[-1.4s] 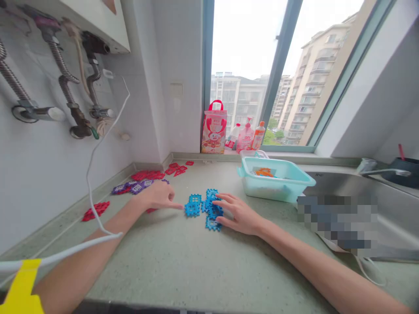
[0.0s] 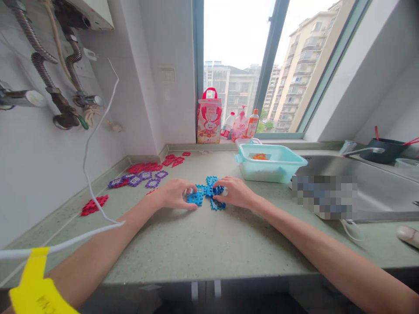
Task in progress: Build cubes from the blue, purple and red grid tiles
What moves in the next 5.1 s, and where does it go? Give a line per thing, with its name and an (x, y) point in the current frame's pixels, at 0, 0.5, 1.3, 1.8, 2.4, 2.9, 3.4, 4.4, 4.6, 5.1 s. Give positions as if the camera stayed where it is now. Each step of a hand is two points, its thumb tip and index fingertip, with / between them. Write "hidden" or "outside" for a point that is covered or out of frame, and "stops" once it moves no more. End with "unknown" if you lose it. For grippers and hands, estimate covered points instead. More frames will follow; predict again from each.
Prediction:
stack of blue grid tiles: (217, 190) (222, 186) (225, 186) (227, 185) (231, 191) (231, 191) (231, 191) (231, 191) (231, 190) (230, 187)
small stack of blue grid tiles: (194, 199) (195, 198) (198, 192) (194, 194) (200, 189) (200, 191) (200, 192) (198, 195) stops
left hand: (196, 207)/(195, 197) (196, 205)/(197, 195) (207, 200)/(199, 190) (201, 200)/(202, 191) (208, 196)/(202, 184) (208, 200)/(204, 186) (206, 190)/(206, 180) (197, 202)/(198, 191) stops
right hand: (214, 198)/(212, 190) (222, 190)/(220, 182) (223, 192)/(222, 184) (226, 190)/(223, 182) (248, 186)/(246, 178) (307, 191)/(321, 192) (313, 184)/(331, 180) (233, 198)/(228, 190) (234, 198)/(229, 189) (233, 195)/(225, 186)

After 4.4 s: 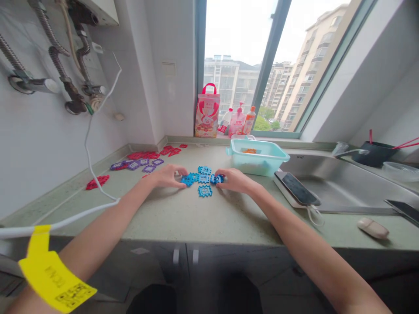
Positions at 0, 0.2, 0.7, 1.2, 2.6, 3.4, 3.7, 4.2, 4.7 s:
stack of blue grid tiles: (217, 179) (218, 178) (215, 175) (205, 190) (208, 180) (214, 179) (215, 174) (207, 182) (209, 183)
small stack of blue grid tiles: (187, 181) (188, 180) (186, 181) (186, 181) (193, 182) (191, 180) (201, 187) (201, 189) hidden
left hand: (185, 186)/(188, 177) (184, 186)/(187, 177) (184, 186)/(185, 178) (185, 187)/(185, 179) (192, 188)/(195, 180) (191, 185)/(194, 177) (201, 192)/(206, 183) (200, 197)/(203, 183) (202, 193)/(204, 183)
right hand: (218, 185)/(215, 178) (219, 185)/(216, 177) (217, 182)/(212, 174) (208, 198)/(201, 189) (209, 187)/(204, 178) (212, 187)/(209, 177) (213, 181)/(210, 171) (206, 189)/(201, 178) (207, 193)/(202, 180)

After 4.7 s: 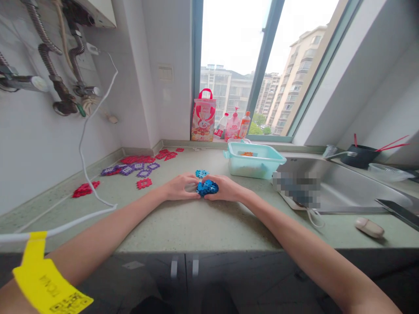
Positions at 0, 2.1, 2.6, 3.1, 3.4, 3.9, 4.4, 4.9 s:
stack of blue grid tiles: (208, 188) (250, 154) stops
right hand: (206, 198)/(201, 184) (216, 173)/(209, 171) (211, 180)/(205, 179) (207, 185)/(204, 180) (214, 178)/(204, 174) (208, 182)/(205, 179) (209, 184)/(205, 175) (212, 179)/(211, 179)

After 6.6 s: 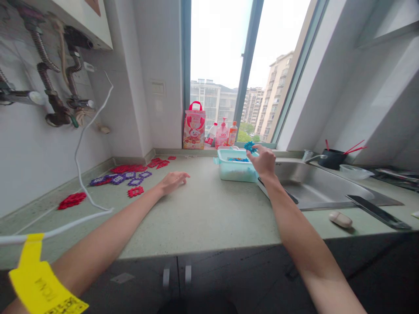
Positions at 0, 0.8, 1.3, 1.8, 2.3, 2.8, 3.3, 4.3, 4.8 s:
red grid tile: hidden hidden hidden hidden (130, 172) (104, 187) stops
purple grid tiles: (102, 180) (102, 180) (122, 175) (136, 177) (144, 183) (144, 183) (152, 179) (187, 183) (173, 188)
purple grid tile: hidden hidden (139, 185) (139, 185) (139, 185) (139, 185) (157, 190) (193, 194) (195, 193)
purple grid tile: hidden hidden hidden hidden (160, 174) (160, 174) (161, 174) (195, 178) (194, 179)
left hand: (187, 174)/(189, 179) (166, 169)/(155, 169) (133, 177)/(120, 172) (145, 179)/(140, 177) (140, 175)/(136, 176) (133, 178)/(130, 173) (162, 185)/(162, 175) (194, 181)/(194, 177) (180, 183)/(175, 182)
right hand: (249, 151)/(252, 148) (206, 182)/(204, 182) (204, 189)/(201, 189) (204, 188)/(201, 188) (206, 190)/(202, 190) (208, 191)/(204, 192) (207, 190)/(203, 191) (197, 190)/(196, 176) (198, 192)/(194, 186)

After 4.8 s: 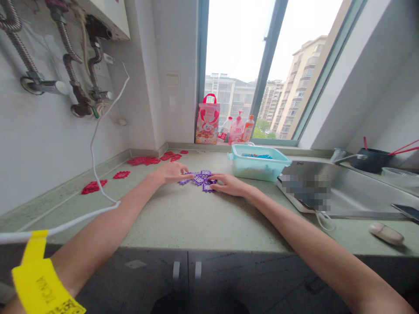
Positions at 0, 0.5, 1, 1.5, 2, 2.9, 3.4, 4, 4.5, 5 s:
purple grid tiles: (185, 181) (185, 176) (189, 174) (184, 173) (182, 169) (189, 170) (198, 179) (198, 180) (198, 181) (195, 177)
stack of purple grid tiles: (209, 181) (214, 181) (214, 181) (219, 177) (211, 184) (213, 183) (210, 180) (209, 183) (210, 183) (213, 182)
left hand: (192, 176)/(187, 175) (183, 181)/(179, 176) (189, 179)/(186, 174) (186, 178)/(182, 173) (183, 174)/(179, 168) (188, 175)/(187, 170) (197, 185)/(197, 179) stops
right hand: (210, 187)/(206, 180) (224, 184)/(209, 178) (219, 185)/(214, 184) (218, 181)/(217, 177) (211, 187)/(209, 180) (214, 188)/(210, 181) (211, 186)/(208, 178) (211, 189)/(208, 180) (212, 189)/(208, 179) (217, 188)/(212, 180)

